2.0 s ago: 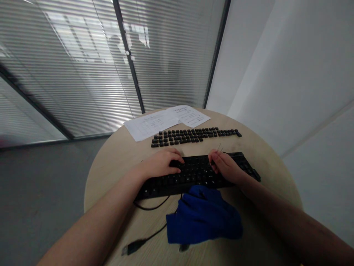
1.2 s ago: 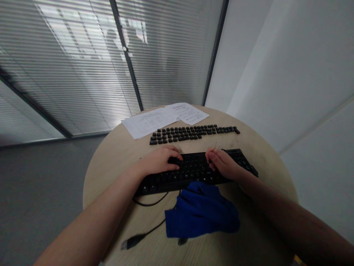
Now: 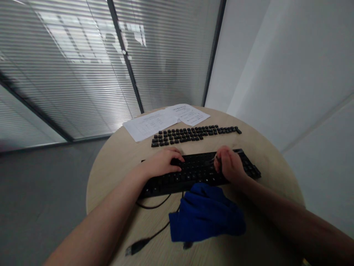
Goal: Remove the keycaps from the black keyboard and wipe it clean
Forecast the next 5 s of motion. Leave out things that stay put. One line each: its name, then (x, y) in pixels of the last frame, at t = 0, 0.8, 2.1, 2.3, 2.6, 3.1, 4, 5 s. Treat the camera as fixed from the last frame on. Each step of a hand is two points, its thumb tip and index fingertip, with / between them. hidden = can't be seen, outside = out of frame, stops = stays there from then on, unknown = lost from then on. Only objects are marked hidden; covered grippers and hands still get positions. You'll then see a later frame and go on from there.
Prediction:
wire keycap puller: (218, 157) (209, 172) (212, 160) (217, 143) hidden hidden hidden (233, 141)
black keycap: (208, 165) (191, 158) (197, 157) (207, 142) (206, 138) stops
left hand: (180, 170)/(184, 163) (193, 160)/(189, 163) (194, 161)/(193, 163) (182, 153)/(182, 156) (178, 151)/(178, 154) (180, 155)/(181, 157) stops
right hand: (218, 150)/(217, 159) (202, 179)/(201, 178) (203, 160)/(201, 157) (209, 144)/(208, 142) (208, 138)/(206, 136) (207, 138)/(205, 136) (207, 137)/(205, 136) (234, 124)/(222, 135)

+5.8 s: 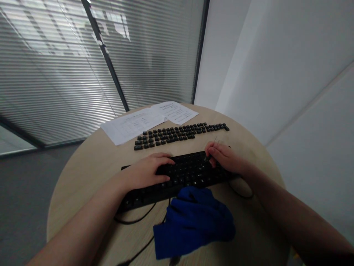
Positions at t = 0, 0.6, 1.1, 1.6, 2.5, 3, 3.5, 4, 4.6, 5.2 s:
wire keycap puller: (211, 152) (209, 155) (209, 156) (209, 156) (207, 157) (208, 156) (209, 158) (209, 157) (212, 152) (216, 147)
right hand: (206, 149)/(207, 158) (203, 151)/(207, 159) (203, 149)/(206, 158) (202, 155)/(206, 162) (199, 158)/(203, 165) (201, 155)/(204, 163) (201, 155)/(206, 164) (203, 155)/(206, 164) (208, 147)/(209, 157) (214, 144)/(207, 148)

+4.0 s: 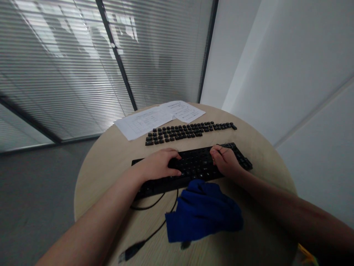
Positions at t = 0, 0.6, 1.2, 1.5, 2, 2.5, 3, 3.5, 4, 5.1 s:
wire keycap puller: (217, 153) (220, 149) (224, 143) (214, 158) (216, 158) (217, 158) (216, 159) (215, 160) (217, 159) (223, 146)
black keycap: hidden hidden hidden hidden hidden hidden hidden hidden (209, 162) (213, 146)
right hand: (211, 150)/(214, 160) (216, 144)/(217, 153) (222, 140)/(215, 144) (211, 160)/(204, 160) (209, 163)/(207, 163) (211, 165)/(209, 163) (209, 164)/(202, 161) (210, 165)/(204, 162) (211, 164)/(204, 163) (217, 148)/(213, 143)

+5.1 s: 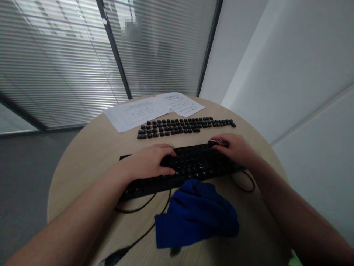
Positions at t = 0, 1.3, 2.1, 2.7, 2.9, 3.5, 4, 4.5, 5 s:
wire keycap puller: (221, 143) (211, 128) (261, 138) (238, 143) (258, 139) (244, 145) (240, 145) stops
black keycap: (210, 143) (203, 129) stops
left hand: (173, 171)/(176, 158) (171, 173)/(177, 157) (172, 155)/(169, 159) (174, 161)/(171, 167) (175, 164)/(172, 168) stops
right hand: (214, 145)/(210, 140) (206, 130)/(203, 128) (275, 118)/(244, 132) (241, 132)/(234, 142) (265, 126)/(253, 136) (243, 134)/(239, 145) (237, 136)/(236, 147) (233, 138)/(235, 150) (230, 139)/(232, 153)

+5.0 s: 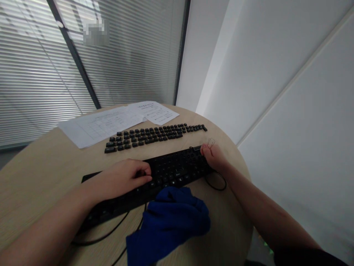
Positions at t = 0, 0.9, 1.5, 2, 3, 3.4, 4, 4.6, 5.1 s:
wire keycap puller: (208, 150) (209, 149) (208, 152) (207, 152) (212, 150) (215, 151) (174, 180) (173, 171) (173, 167)
black keycap: hidden hidden hidden hidden hidden (207, 156) (156, 161) (157, 160) (162, 163)
left hand: (151, 178)/(147, 182) (152, 179)/(147, 182) (152, 179)/(147, 182) (151, 177)/(147, 181) (152, 178)/(147, 181) (152, 175)/(148, 180) (158, 162)/(155, 164) (158, 160)/(152, 164) (162, 164)/(157, 168)
right hand: (201, 145)/(204, 157) (205, 140)/(206, 152) (200, 146)/(206, 158) (199, 147)/(205, 158) (209, 142)/(208, 154) (212, 141)/(211, 153) (165, 178)/(168, 185) (170, 171)/(166, 177) (166, 168)/(162, 163)

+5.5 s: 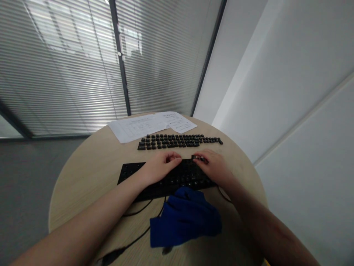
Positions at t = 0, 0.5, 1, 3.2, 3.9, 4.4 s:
wire keycap puller: (202, 159) hidden hidden (230, 160) (230, 161) (227, 162)
black keycap: (193, 157) (203, 143) (201, 144) (204, 142) stops
left hand: (182, 159)/(182, 161) (170, 158)/(169, 162) (168, 158)/(167, 162) (183, 179)/(185, 165) stops
right hand: (195, 159)/(194, 156) (204, 146)/(203, 143) (204, 146)/(202, 144) (226, 155)/(225, 161) (225, 155)/(224, 161) (222, 158)/(224, 164)

